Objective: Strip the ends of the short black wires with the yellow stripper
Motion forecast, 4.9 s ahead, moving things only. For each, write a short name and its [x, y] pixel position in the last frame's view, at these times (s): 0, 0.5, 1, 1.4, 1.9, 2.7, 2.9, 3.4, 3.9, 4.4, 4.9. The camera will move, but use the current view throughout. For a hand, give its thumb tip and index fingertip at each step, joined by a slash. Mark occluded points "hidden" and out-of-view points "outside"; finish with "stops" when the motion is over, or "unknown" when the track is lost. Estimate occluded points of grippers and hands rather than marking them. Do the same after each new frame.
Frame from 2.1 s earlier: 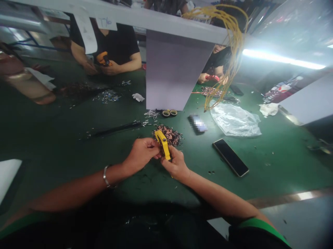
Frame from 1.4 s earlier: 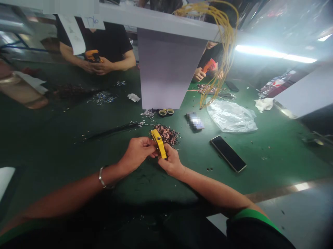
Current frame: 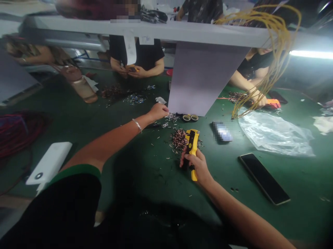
yellow wire stripper: [193, 148] [186, 152] [162, 166] [172, 161] [168, 165] [180, 159] [180, 160] [188, 163] [221, 170] [215, 169] [215, 172]
bundle of short black wires: hidden [145, 128] [136, 126] [131, 127] [128, 128] stops
left hand: [168, 114]/[169, 112] [147, 130]/[148, 127] [139, 125]/[141, 126] [137, 126]/[141, 126] [146, 144]/[150, 138] [176, 172]/[181, 161] [180, 176]/[186, 166] [185, 180]/[192, 164] [157, 150]/[161, 138] [167, 152]/[172, 141] [154, 153]/[153, 153]
right hand: [186, 155]/[187, 151] [179, 161]/[181, 154] [164, 180]/[165, 165] [168, 173]/[171, 162] [166, 179]/[169, 165] [174, 171]/[177, 162] [174, 173]/[178, 161] [177, 176]/[180, 165] [204, 176]/[207, 168] [199, 176]/[202, 169] [199, 181]/[203, 171]

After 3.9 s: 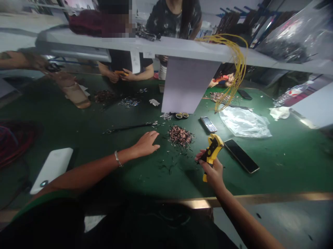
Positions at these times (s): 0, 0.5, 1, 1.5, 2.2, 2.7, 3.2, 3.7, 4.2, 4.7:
yellow wire stripper: [212, 151] [207, 152] [208, 154] [186, 164] [181, 152] [186, 150] stops
bundle of short black wires: [133, 127] [133, 127] [133, 127] [133, 127] [136, 127] [138, 126] [138, 126] [136, 125] [134, 123] [128, 120]
left hand: [159, 145]/[160, 134] [168, 146]/[170, 137] [156, 148]/[155, 148] [157, 176]/[154, 177] [139, 127]/[141, 129] [139, 129]/[141, 128] [139, 129]/[142, 127] [140, 130]/[141, 126] [133, 114]/[133, 113] [126, 118]/[124, 119]
right hand: [200, 159]/[201, 153] [197, 160]/[198, 154] [197, 163]/[199, 156] [184, 179]/[178, 171] [179, 165]/[175, 159] [183, 162]/[178, 157] stops

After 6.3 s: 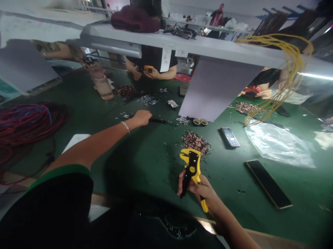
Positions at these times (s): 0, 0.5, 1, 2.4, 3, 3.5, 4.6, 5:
yellow wire stripper: [192, 171] [194, 150] [193, 152] [222, 146] [222, 147] [226, 148] stops
bundle of short black wires: [147, 119] [140, 118] stops
left hand: [146, 119]/[149, 119] [143, 117]/[144, 119] [152, 118]/[151, 120] [171, 149]/[171, 150] [176, 152]/[176, 152] [175, 149]/[174, 151] [174, 152]/[174, 154] [174, 155]/[176, 155]
right hand: [189, 190]/[182, 178] [187, 166]/[185, 156] [188, 165]/[186, 156] [212, 156]/[208, 146] [213, 156]/[209, 147] [217, 156]/[214, 147] [214, 158]/[211, 145] [212, 157]/[210, 147]

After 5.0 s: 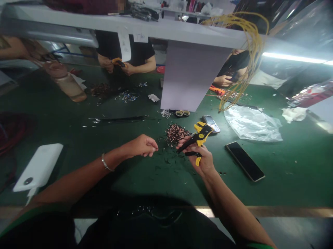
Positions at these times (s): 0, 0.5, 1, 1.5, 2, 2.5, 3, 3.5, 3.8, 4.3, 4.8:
yellow wire stripper: [200, 138] [195, 138] [190, 140] [188, 143] [184, 146] [183, 147] [184, 146] [183, 146] [182, 147] [161, 166] [178, 138]
left hand: [153, 152]/[156, 152] [162, 145]/[163, 147] [162, 146]/[164, 150] [162, 150]/[164, 153] [160, 151]/[160, 155] [159, 150]/[160, 153] [156, 143]/[158, 145] [154, 139]/[157, 140] [152, 137]/[156, 139] [149, 134]/[152, 135] [147, 129]/[151, 130]
right hand: [190, 148]/[187, 138] [187, 151]/[183, 141] [183, 155]/[179, 145] [179, 157]/[176, 148] [176, 159]/[173, 149] [175, 159]/[172, 151] [176, 159]/[173, 151] [176, 157]/[174, 149] [175, 160]/[172, 150] [159, 184]/[153, 173] [170, 153]/[169, 144]

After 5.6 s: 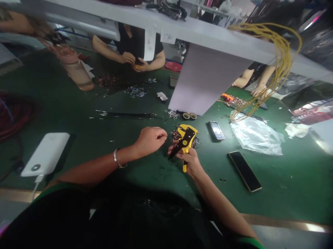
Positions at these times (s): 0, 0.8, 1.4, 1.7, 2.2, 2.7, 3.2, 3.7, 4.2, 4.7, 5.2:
yellow wire stripper: [185, 143] [185, 144] [186, 143] [183, 145] [181, 145] [180, 145] [180, 146] [179, 144] [176, 145] stops
left hand: [164, 136]/[167, 140] [163, 136]/[167, 139] [164, 138]/[167, 141] [165, 140]/[168, 143] [165, 143]/[169, 146] [166, 144]/[170, 149] [168, 146]/[172, 152] [170, 146]/[173, 149] [172, 146]/[173, 151] [170, 147]/[174, 149] [171, 146]/[170, 152]
right hand: [177, 155]/[174, 142] [179, 156]/[174, 144] [179, 157]/[175, 144] [176, 158]/[173, 146] [176, 161]/[172, 145] [175, 161]/[171, 148] [174, 160]/[172, 150] [175, 159]/[174, 149] [176, 159]/[176, 145] [174, 158]/[174, 149] [175, 158]/[177, 155]

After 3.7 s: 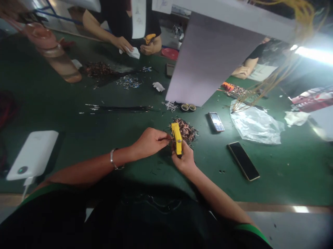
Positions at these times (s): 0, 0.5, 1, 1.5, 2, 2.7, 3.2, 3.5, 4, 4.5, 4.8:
left hand: [168, 141]/[171, 144] [169, 141]/[171, 146] [168, 142]/[172, 144] [169, 141]/[168, 147] [166, 137]/[168, 139] [163, 129]/[164, 132] [163, 130]/[165, 132] [163, 130]/[164, 134] [163, 131]/[163, 135] [162, 132]/[162, 136] [160, 133]/[162, 136]
right hand: [173, 153]/[172, 144] [174, 153]/[175, 140] [173, 153]/[173, 143] [174, 152]/[175, 150] [174, 148]/[175, 147] [174, 155]/[172, 144] [174, 158]/[170, 146] [176, 160]/[170, 148] [177, 162]/[169, 151] [175, 162]/[170, 153] [173, 162]/[172, 156]

